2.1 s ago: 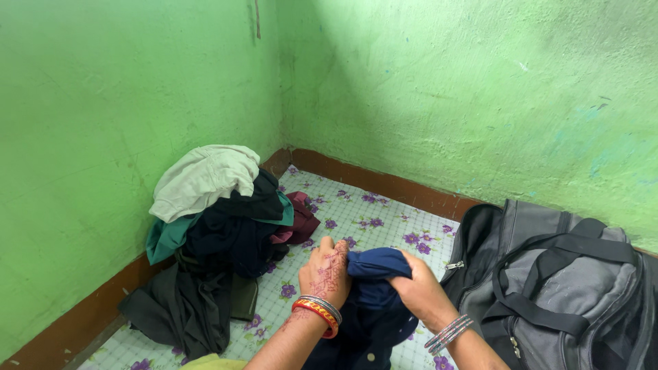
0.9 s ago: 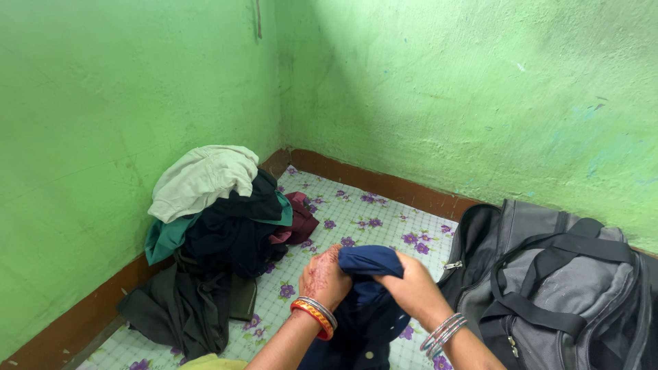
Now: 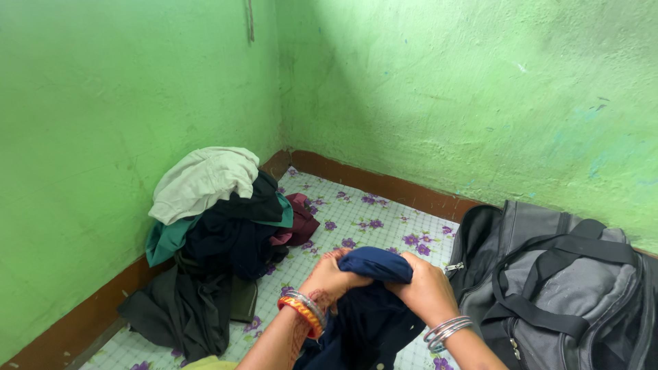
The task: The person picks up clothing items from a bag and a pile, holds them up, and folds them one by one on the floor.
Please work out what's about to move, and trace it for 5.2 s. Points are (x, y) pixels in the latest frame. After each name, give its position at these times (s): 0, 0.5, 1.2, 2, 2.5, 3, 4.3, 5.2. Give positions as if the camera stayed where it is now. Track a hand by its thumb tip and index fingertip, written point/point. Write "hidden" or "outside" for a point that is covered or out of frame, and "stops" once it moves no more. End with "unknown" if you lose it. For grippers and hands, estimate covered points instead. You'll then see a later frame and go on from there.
left hand: (370, 279)/(364, 261) (345, 270)/(345, 248) (357, 273)/(355, 253) (369, 265)/(358, 261) (372, 288)/(368, 272) (353, 273)/(349, 252) (369, 279)/(377, 268) (366, 268)/(367, 265)
right hand: (386, 283)/(391, 270) (377, 283)/(371, 273) (382, 285)/(372, 271) (390, 276)/(383, 260) (400, 270)/(390, 262) (370, 305)/(370, 305) (383, 288)/(379, 271) (379, 272)/(377, 272)

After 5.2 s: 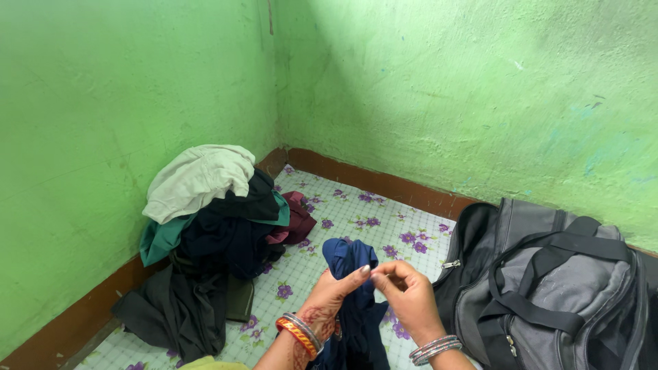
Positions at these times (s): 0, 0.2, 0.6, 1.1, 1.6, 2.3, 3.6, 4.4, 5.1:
navy blue garment: (357, 310) (358, 308) (356, 303) (358, 306) (361, 312) (357, 312) (373, 314) (402, 329) (364, 308)
left hand: (365, 269)/(365, 266) (364, 280)/(366, 269) (351, 264)/(362, 263) (363, 275)/(366, 263) (368, 287)/(373, 278) (361, 264)/(367, 268) (370, 262)/(370, 262) (397, 317)/(376, 299) (324, 236)/(331, 241)
right hand: (378, 273)/(375, 273) (386, 268)/(382, 267) (398, 271)/(383, 278) (378, 275)/(388, 289) (378, 283)/(373, 279) (384, 296)/(391, 253) (416, 285)/(416, 267) (420, 243)/(410, 252) (409, 305)/(411, 305)

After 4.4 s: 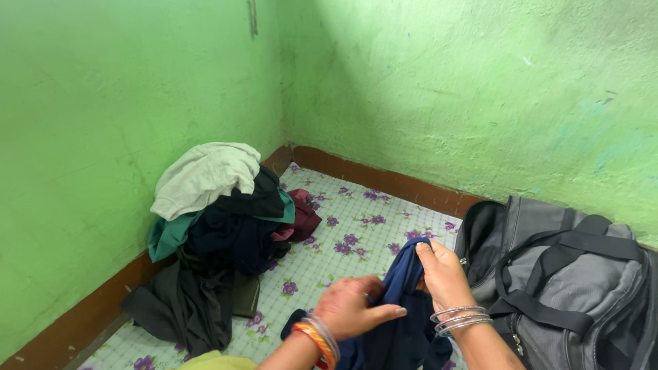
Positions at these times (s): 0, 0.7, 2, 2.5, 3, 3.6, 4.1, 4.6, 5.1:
navy blue garment: (401, 327) (363, 306) (392, 306) (399, 302) (369, 299) (372, 301) (385, 294) (385, 299) (372, 302)
left hand: (395, 314)/(375, 297) (322, 234)/(329, 240) (366, 347)/(356, 331) (375, 266)/(370, 260) (347, 229)/(353, 230) (324, 245)/(315, 233) (338, 262)/(335, 258) (327, 266)/(318, 252) (363, 228)/(354, 250)
right hand: (418, 241)/(408, 250) (408, 302)/(410, 303) (440, 228)/(434, 231) (443, 222)/(438, 224) (391, 288)/(397, 276) (427, 230)/(415, 238) (461, 220)/(448, 222) (449, 222)/(436, 223) (414, 239)/(414, 235)

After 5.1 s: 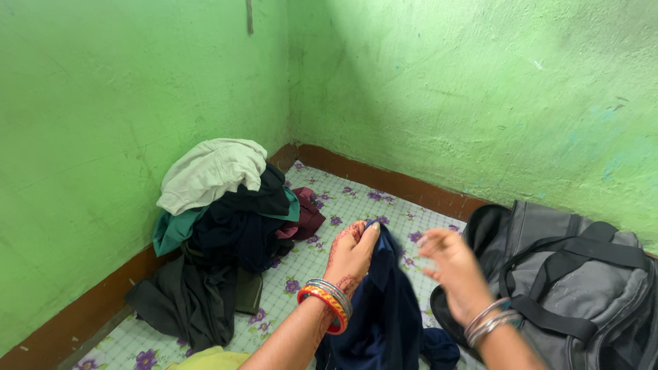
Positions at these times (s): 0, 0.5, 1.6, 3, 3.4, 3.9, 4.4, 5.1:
navy blue garment: (382, 303) (379, 296) (417, 254) (372, 280) (402, 275) (372, 275) (416, 284) (363, 285)
left hand: (376, 229)/(366, 250) (375, 262)/(354, 224) (380, 270)/(380, 254) (374, 199)/(380, 202) (354, 280)/(341, 262) (355, 200)/(364, 191) (391, 278)/(381, 256) (357, 189)/(364, 185)
right hand: (427, 242)/(427, 238) (454, 217)/(446, 219) (462, 183)/(459, 170) (406, 253)/(403, 243) (464, 179)/(466, 177) (421, 232)/(416, 227) (451, 189)/(455, 185) (392, 282)/(389, 262)

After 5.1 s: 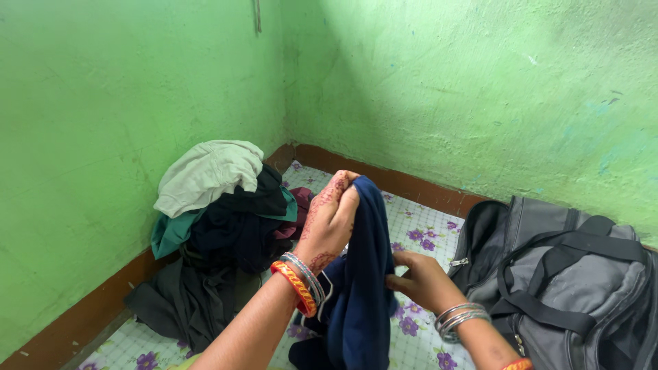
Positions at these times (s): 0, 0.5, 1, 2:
navy blue garment: (362, 283) (405, 284) (372, 279) (370, 294)
left hand: (354, 188)/(361, 183) (372, 290)/(358, 280) (363, 245)/(361, 228) (343, 232)/(350, 216)
right hand: (392, 280)/(388, 260) (460, 192)/(465, 192) (456, 189)/(448, 188) (418, 235)/(414, 232)

